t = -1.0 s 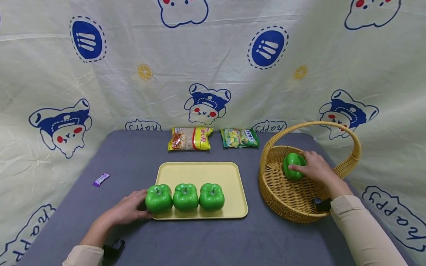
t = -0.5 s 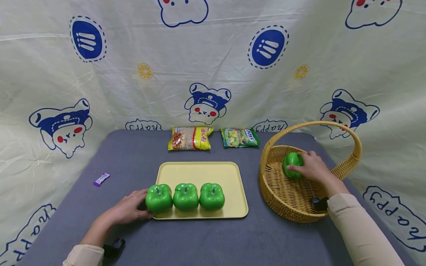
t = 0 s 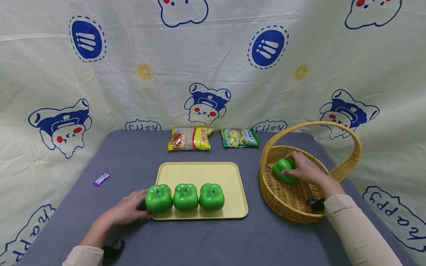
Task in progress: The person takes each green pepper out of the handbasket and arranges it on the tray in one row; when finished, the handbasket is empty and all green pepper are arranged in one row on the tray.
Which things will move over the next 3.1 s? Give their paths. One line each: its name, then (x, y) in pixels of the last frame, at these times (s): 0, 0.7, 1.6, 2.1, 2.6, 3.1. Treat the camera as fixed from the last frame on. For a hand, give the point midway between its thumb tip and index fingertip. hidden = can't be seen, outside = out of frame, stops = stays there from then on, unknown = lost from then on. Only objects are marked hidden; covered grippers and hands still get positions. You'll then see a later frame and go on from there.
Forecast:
green bell pepper: (285, 171) (282, 174) (289, 161) (291, 165) (279, 175) (256, 186)
right hand: (290, 164) (283, 166) (294, 156) (298, 161) (287, 173) (264, 184)

